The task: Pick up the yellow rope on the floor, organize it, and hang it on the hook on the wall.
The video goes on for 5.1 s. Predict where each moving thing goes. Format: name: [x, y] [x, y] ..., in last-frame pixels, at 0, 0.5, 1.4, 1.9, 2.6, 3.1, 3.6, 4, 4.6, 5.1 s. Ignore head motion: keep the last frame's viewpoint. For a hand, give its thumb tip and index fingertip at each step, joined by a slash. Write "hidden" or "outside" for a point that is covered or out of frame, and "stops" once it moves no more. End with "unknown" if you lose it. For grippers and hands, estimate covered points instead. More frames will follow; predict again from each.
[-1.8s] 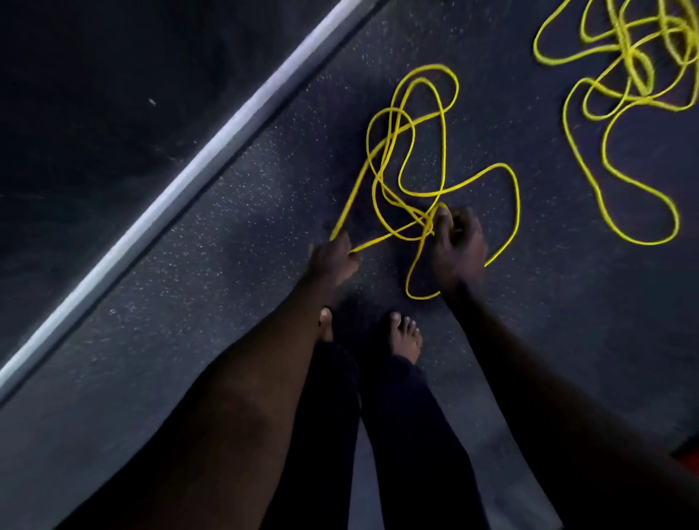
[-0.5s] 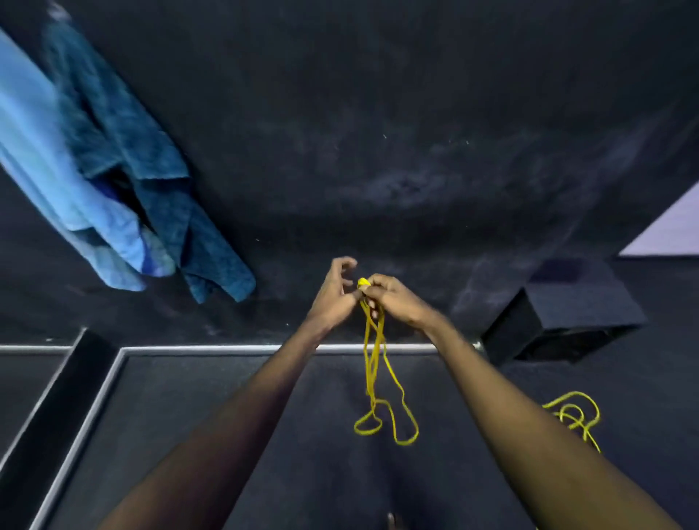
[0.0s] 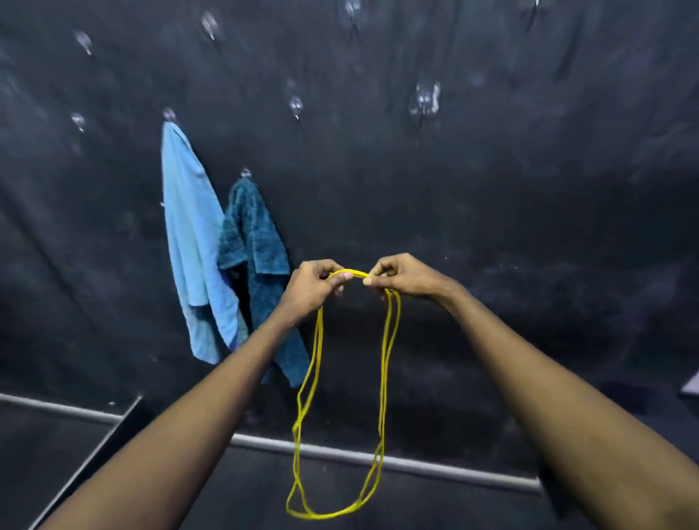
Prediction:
yellow rope: [347, 382] [336, 265] [425, 231] [401, 232] [364, 213] [361, 250] [369, 247] [374, 246] [355, 259] [388, 234]
left hand: [350, 271]/[348, 277] [334, 138]/[334, 136] [403, 124]/[401, 125] [404, 106]/[401, 108] [332, 56]/[328, 45] [353, 180]/[358, 172] [372, 181]/[367, 161] [361, 181]/[362, 159] [335, 204]/[336, 207] [361, 167]/[366, 178]
right hand: [365, 282]/[372, 283] [371, 139]/[376, 135] [431, 111]/[437, 112] [430, 128]/[435, 138] [376, 276]/[385, 289] [378, 185]/[378, 166] [376, 177]/[376, 163] [368, 178]/[365, 185] [395, 235]/[405, 238] [417, 149]/[414, 163]

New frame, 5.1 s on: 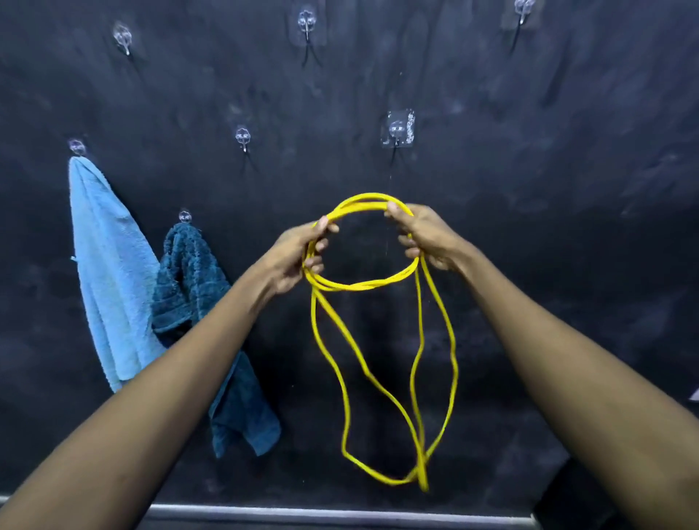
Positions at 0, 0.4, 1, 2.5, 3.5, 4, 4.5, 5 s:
yellow rope: [366, 295] [388, 235] [352, 291] [342, 384] [307, 354] [334, 349] [344, 327] [378, 218]
left hand: [328, 216]/[336, 228] [356, 123]/[359, 138] [335, 157]/[331, 190] [340, 299]/[335, 302] [298, 259]/[315, 256] [332, 222]/[325, 245] [313, 235]/[306, 239] [348, 120]/[346, 121]
right hand: [395, 194]/[392, 209] [403, 133]/[411, 142] [373, 264]/[374, 276] [330, 273]/[344, 283] [323, 330]/[322, 321] [337, 263]/[335, 252] [386, 261]/[379, 268] [426, 113]/[433, 119]

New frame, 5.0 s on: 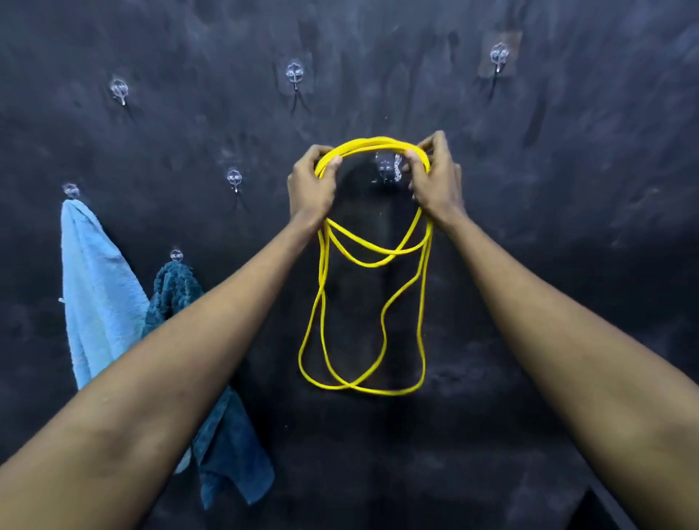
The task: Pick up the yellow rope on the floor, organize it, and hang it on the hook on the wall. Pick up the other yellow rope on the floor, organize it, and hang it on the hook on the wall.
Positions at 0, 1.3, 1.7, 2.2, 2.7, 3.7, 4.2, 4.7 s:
yellow rope: [369, 254] [429, 378] stops
left hand: [335, 162]/[334, 163] [440, 405]/[443, 378] [595, 498]/[592, 464] outside outside outside outside outside
right hand: [411, 154]/[418, 159] [555, 417]/[552, 407] outside outside outside outside outside outside

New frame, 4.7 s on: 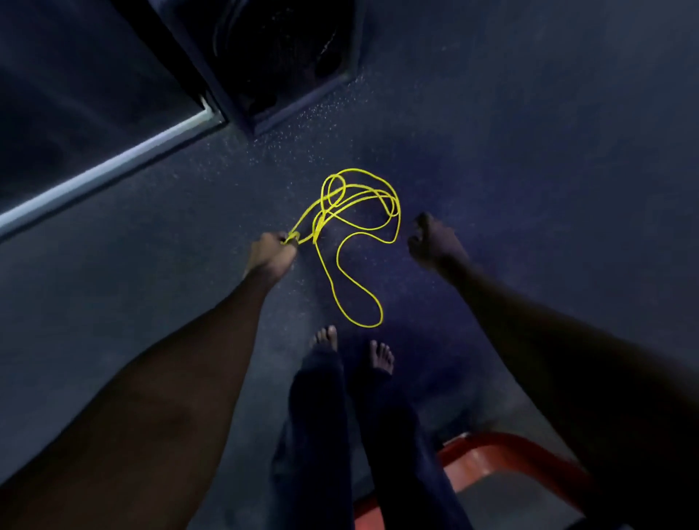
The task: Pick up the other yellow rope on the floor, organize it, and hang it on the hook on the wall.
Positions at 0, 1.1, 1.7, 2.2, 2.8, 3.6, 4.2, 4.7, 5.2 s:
yellow rope: [352, 219] [341, 233] [340, 231] [345, 234] [260, 297] hidden hidden hidden hidden
left hand: [294, 236]/[292, 246] [356, 313]/[332, 310] [361, 287]/[353, 297] [331, 285]/[333, 289] unknown
right hand: [415, 238]/[418, 224] [386, 291]/[381, 288] [386, 283]/[381, 280] [378, 280]/[371, 267] [228, 298]/[272, 295] outside unknown

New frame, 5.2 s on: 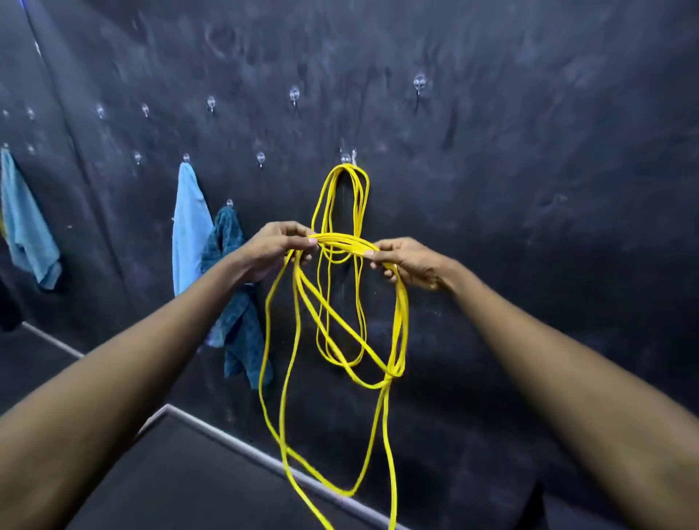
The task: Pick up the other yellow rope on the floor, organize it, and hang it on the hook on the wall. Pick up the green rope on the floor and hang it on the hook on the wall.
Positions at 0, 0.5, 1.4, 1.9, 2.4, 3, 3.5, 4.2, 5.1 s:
yellow rope: [349, 355] [391, 228] [409, 225] [415, 223] stops
left hand: [316, 244]/[317, 240] [369, 128]/[364, 123] [405, 117]/[403, 112] [394, 171]/[400, 167] [493, 291]/[505, 282] outside unknown
right hand: [365, 256]/[367, 258] [418, 120]/[425, 119] [426, 118]/[441, 115] [441, 157]/[456, 148] [669, 351]/outside unknown

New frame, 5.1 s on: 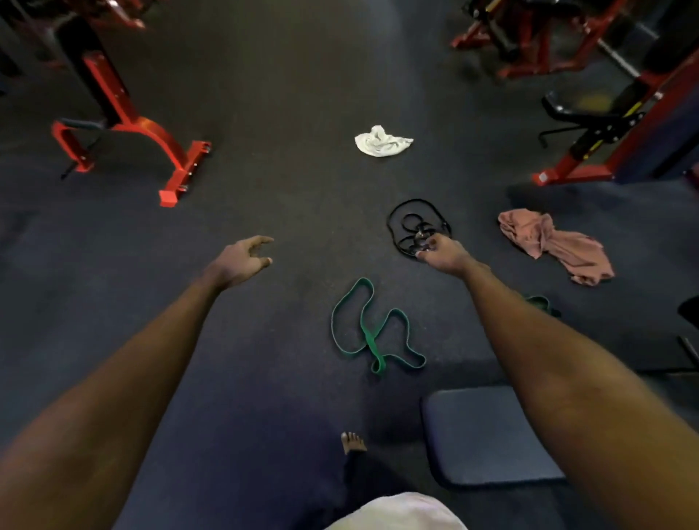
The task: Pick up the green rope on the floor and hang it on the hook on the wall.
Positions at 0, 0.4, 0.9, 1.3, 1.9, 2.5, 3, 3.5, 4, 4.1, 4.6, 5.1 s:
green resistance band: [371, 333] [371, 333] [371, 333] [371, 333] [370, 327] [373, 270] [397, 259] [380, 402] outside outside hidden hidden
left hand: [269, 261]/[272, 241] [280, 205]/[287, 195] [318, 193]/[326, 190] [340, 250]/[347, 248] [339, 278]/[347, 276] [390, 226]/[402, 226] [438, 204]/[459, 204] [565, 283]/[627, 300] outside unknown
right hand: [415, 252]/[429, 243] [389, 231]/[406, 229] [381, 241]/[395, 244] [360, 287]/[369, 292] [356, 315]/[363, 318] [401, 264]/[394, 271] [423, 260]/[411, 259] [582, 397]/[551, 447] unknown

